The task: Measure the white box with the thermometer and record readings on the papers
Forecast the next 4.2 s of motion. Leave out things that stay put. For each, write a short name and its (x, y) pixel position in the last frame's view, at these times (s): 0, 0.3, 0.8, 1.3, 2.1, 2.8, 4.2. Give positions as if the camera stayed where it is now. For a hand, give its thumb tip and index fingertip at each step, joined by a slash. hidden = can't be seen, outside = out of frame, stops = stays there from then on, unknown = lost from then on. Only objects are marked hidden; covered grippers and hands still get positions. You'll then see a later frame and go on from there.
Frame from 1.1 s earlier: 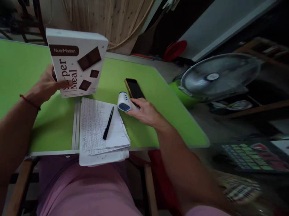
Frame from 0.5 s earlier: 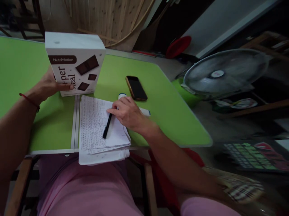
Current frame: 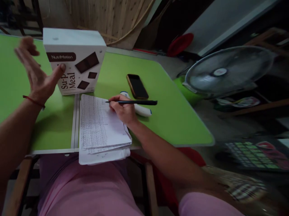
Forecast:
black pen: (132, 102) (130, 102) (126, 103) (126, 104) (128, 103) stops
right hand: (111, 101)/(111, 101) (110, 103)/(111, 104) (108, 104)/(108, 106) (108, 104)/(108, 106) (110, 103)/(110, 106) stops

